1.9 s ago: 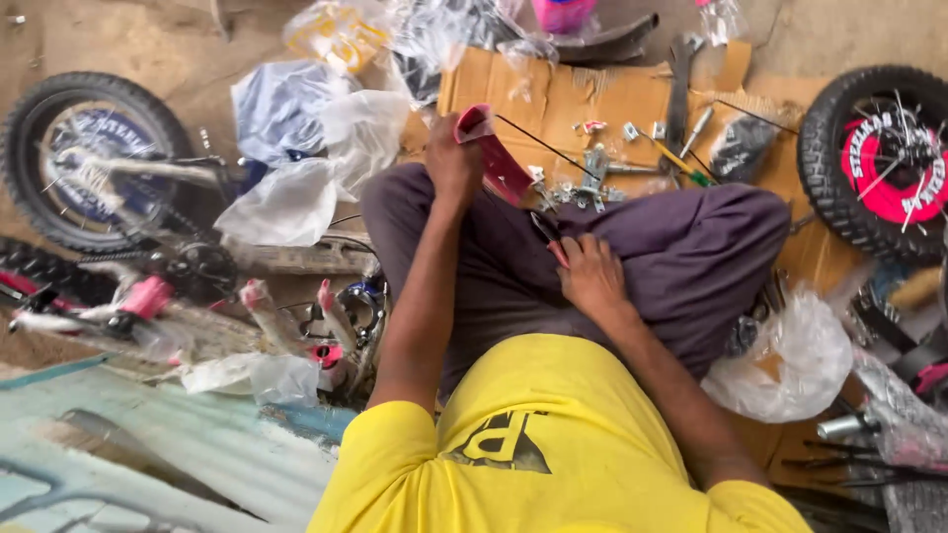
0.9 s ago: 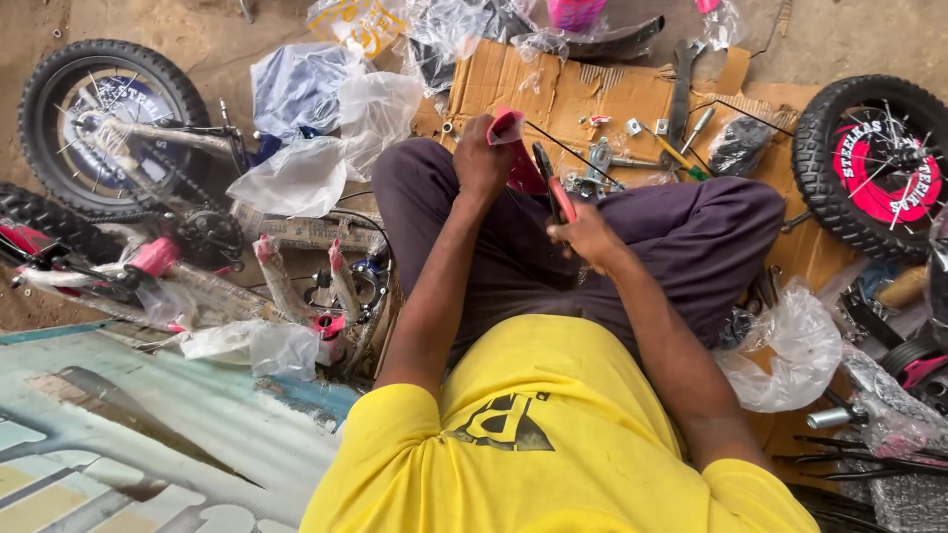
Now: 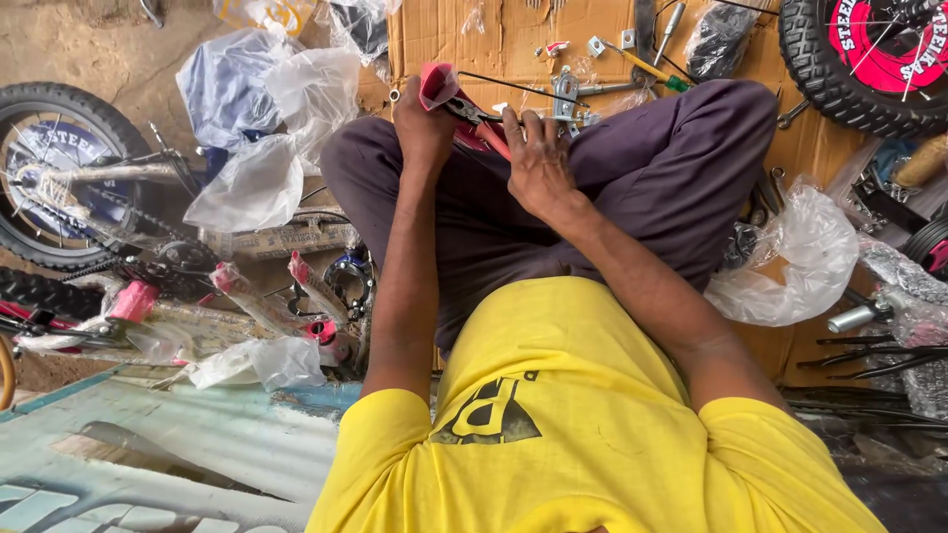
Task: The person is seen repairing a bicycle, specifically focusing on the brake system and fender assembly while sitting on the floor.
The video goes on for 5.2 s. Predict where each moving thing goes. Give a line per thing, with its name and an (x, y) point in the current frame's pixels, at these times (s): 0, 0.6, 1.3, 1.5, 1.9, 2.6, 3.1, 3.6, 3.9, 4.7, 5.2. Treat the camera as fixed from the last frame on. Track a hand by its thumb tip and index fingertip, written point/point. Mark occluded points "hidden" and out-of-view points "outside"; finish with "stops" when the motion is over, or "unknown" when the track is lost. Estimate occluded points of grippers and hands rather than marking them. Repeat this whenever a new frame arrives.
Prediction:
red-handled pliers: (483, 127) (535, 130) (508, 142) (490, 123) (485, 117) stops
left hand: (442, 95)/(436, 89) (435, 93)/(432, 75) (435, 87)/(429, 76) (436, 84)/(429, 71) (443, 89)/(435, 80) (450, 79)/(441, 80) (444, 77)/(436, 81) (442, 78)/(432, 80) (447, 76)/(434, 82) (441, 75)/(438, 81) (438, 87)/(438, 79)
right hand: (522, 161)/(509, 109) (539, 168)/(529, 147) (520, 185)/(513, 150) (504, 159)/(509, 114) (521, 142)/(509, 98) (509, 156)/(504, 117) (501, 152)/(489, 110) (513, 142)/(498, 93) (521, 147)/(506, 95) (522, 142)/(493, 99) (511, 150)/(499, 105)

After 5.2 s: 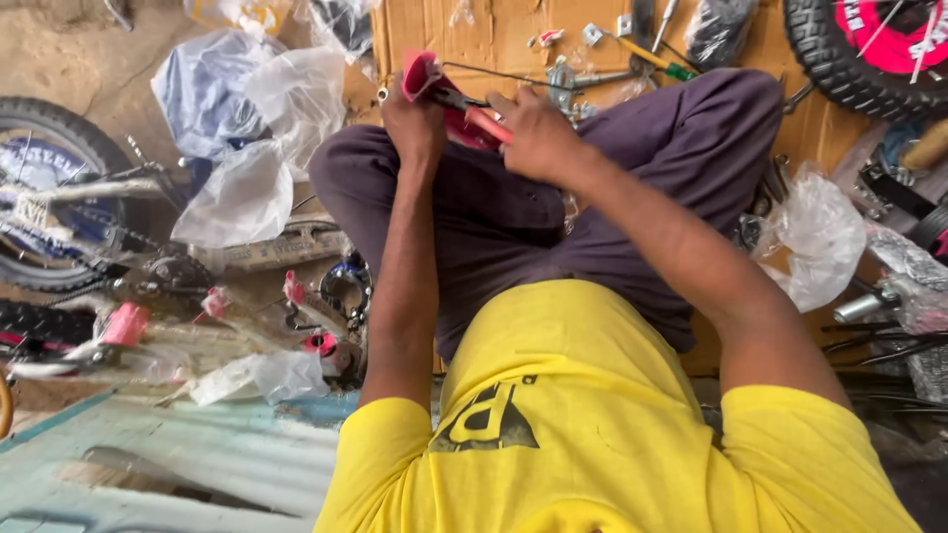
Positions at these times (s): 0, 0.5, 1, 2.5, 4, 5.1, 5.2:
pink fender with wire stays: (452, 111) (452, 108) (452, 108) (441, 108) (431, 106) (456, 188) (458, 191)
red-handled pliers: (478, 117) (478, 116) (480, 127) (482, 126) (517, 138) stops
yellow and green screwdriver: (655, 59) (655, 59) (655, 59) (655, 59) (667, 76) (583, 61) (583, 61)
left hand: (429, 88)/(429, 79) (431, 86)/(427, 74) (431, 84)/(429, 73) (426, 80)/(425, 70) (443, 110)/(415, 92) (472, 249)/(463, 229) (474, 248)/(462, 237)
right hand: (507, 148)/(494, 103) (497, 152)/(487, 113) (490, 155)/(485, 120) (490, 152)/(475, 117) (654, 75)/(649, 66) (498, 140)/(492, 128) (510, 132)/(507, 124)

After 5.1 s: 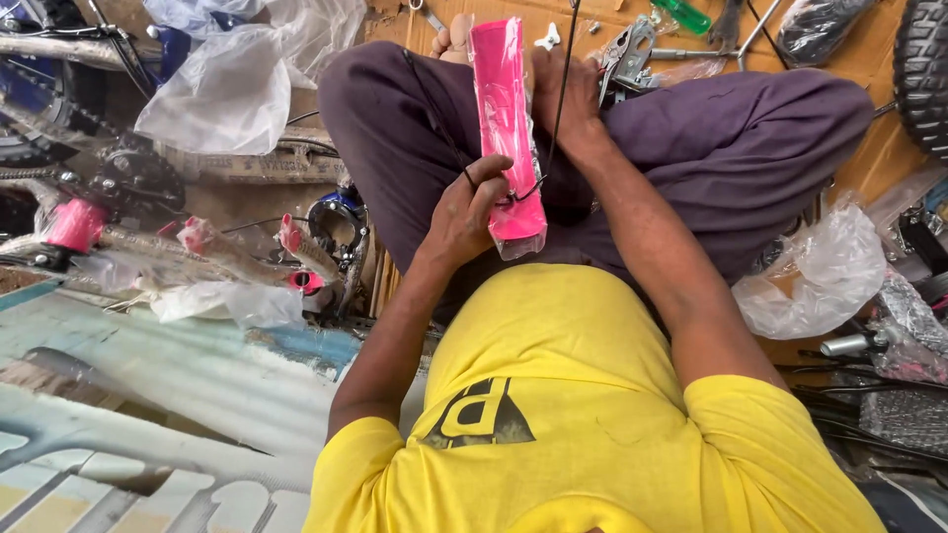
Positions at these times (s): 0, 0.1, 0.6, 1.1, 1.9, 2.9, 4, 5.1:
pink fender with wire stays: (507, 130) (507, 134) (506, 134) (511, 140) (513, 138) (508, 126) outside outside
yellow and green screwdriver: (675, 12) (675, 12) hidden hidden hidden hidden outside (561, 107)
small silver wrench: hidden hidden (538, 196) (538, 198) (635, 155) hidden hidden hidden
left hand: (504, 203)/(504, 180) (506, 203)/(500, 189) (509, 202)/(502, 195) (510, 202)/(506, 197) (509, 203)/(509, 194) (520, 198)/(513, 188) outside outside
right hand: (546, 80)/(543, 63) (568, 76)/(568, 65) (577, 210)/(568, 201) (572, 193)/(566, 194) (635, 176)/(627, 171) (565, 219)/(544, 195) (648, 16)/outside (561, 155)/(584, 108)

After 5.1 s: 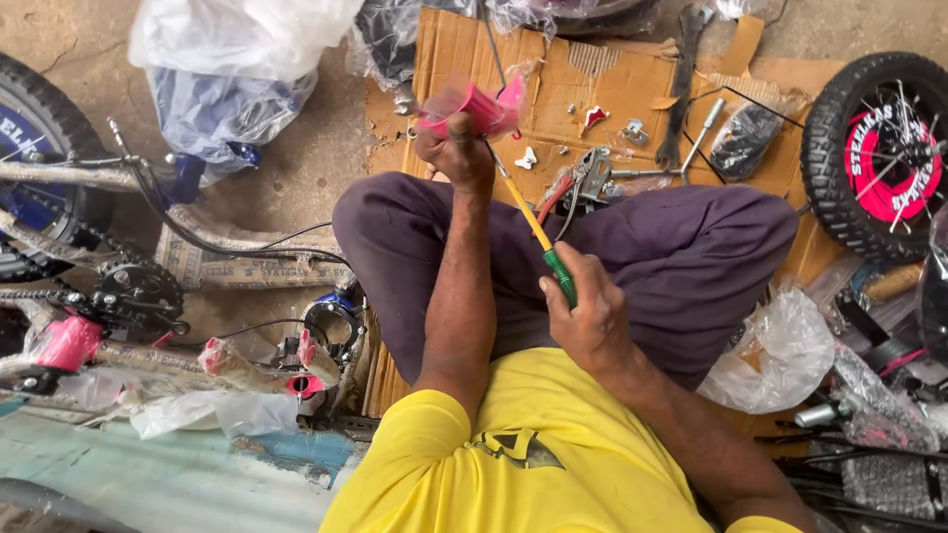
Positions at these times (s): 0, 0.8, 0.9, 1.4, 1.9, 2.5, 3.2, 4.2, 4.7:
pink fender with wire stays: (474, 111) (476, 114) (471, 112) (478, 116) (476, 111) (482, 106) (482, 111) (626, 204) (608, 238)
left hand: (463, 119)/(471, 124) (466, 124)/(476, 132) (466, 122)/(474, 129) (466, 147)/(464, 130) (478, 145)/(472, 130) (498, 121)/(490, 117) (511, 125)/(495, 115) (620, 250)/(606, 206) (608, 278)/(635, 249)
right hand: (544, 280)/(561, 244) (541, 270)/(554, 244) (548, 266)/(555, 240) (567, 277)/(563, 252) (570, 260)/(578, 231) (593, 254)/(570, 236) (562, 269)/(566, 243) (608, 239)/(666, 197) (597, 255)/(639, 214)

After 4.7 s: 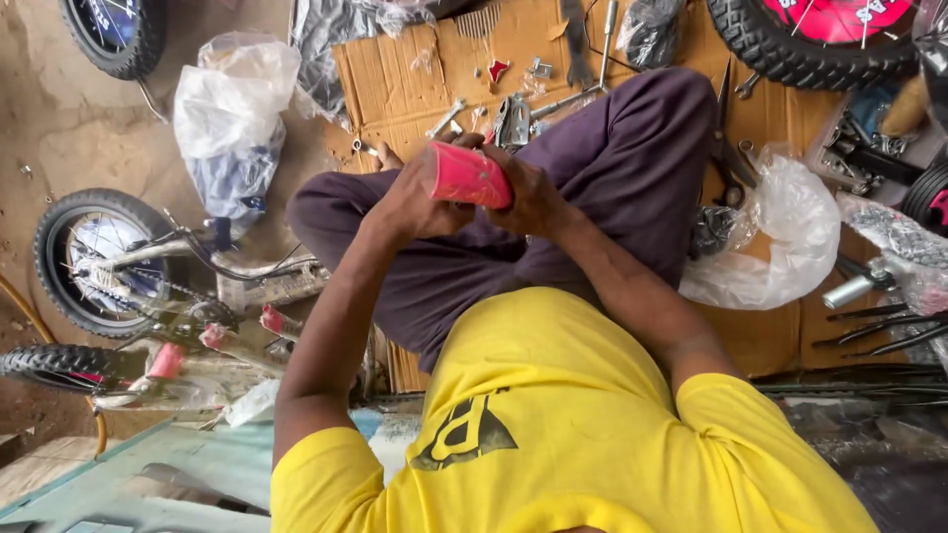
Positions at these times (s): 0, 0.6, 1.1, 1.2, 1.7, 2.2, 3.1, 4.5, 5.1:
pink fender with wire stays: (468, 178) (447, 162) hidden hidden hidden hidden hidden hidden hidden
black fender in plastic wrap: outside outside outside outside hidden hidden (402, 90) (402, 82) (398, 89)
small red and white reflector: (498, 70) (498, 70) (498, 70) (498, 70) (498, 70) (498, 70) (498, 70) (501, 79) (475, 134)
left hand: (474, 212)/(486, 178) (475, 173)/(470, 150) (389, 167)/(364, 145) (400, 177)/(383, 158) (382, 73)/(362, 63) (406, 53)/(399, 53) (376, 66)/(383, 66) (437, 103)/(412, 112) (473, 141)/(476, 125)
right hand: (484, 200)/(487, 148) (472, 188)/(469, 128) (901, 87)/outside unknown

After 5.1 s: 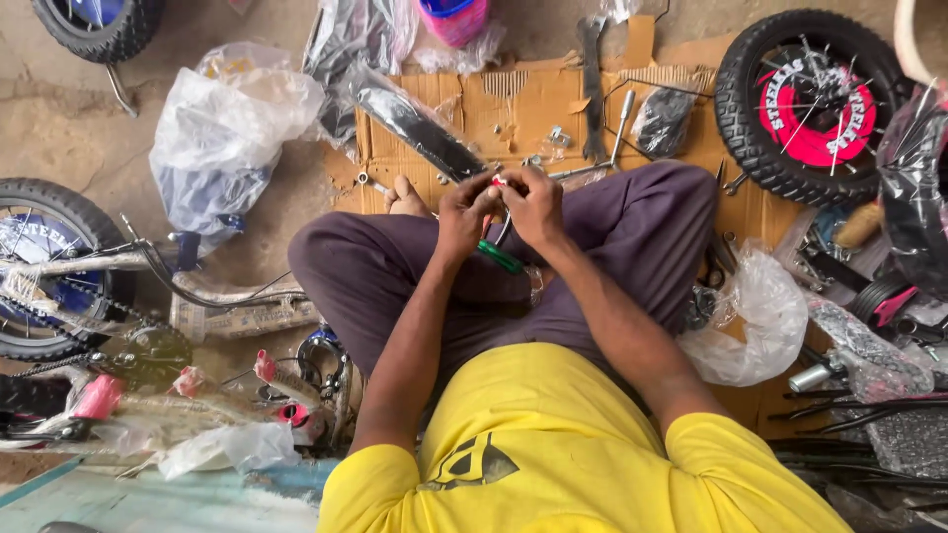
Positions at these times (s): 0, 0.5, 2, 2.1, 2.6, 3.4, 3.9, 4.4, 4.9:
small red and white reflector: (496, 182) (495, 188) (490, 181) (481, 185) (471, 172) (469, 183) (465, 179) stops
left hand: (493, 188)/(495, 172) (499, 192)/(498, 177) (492, 193)/(485, 169) (482, 183)/(475, 166) (455, 174)/(460, 172) (446, 166)/(453, 170) (445, 166)/(460, 174) stops
right hand: (502, 185)/(506, 175) (506, 179)/(501, 178) (501, 171)/(496, 173) (516, 148)/(515, 145) (520, 130)/(521, 120) (470, 177)/(468, 172) (468, 172)/(465, 169) (464, 171)/(466, 165) (457, 173)/(470, 144)

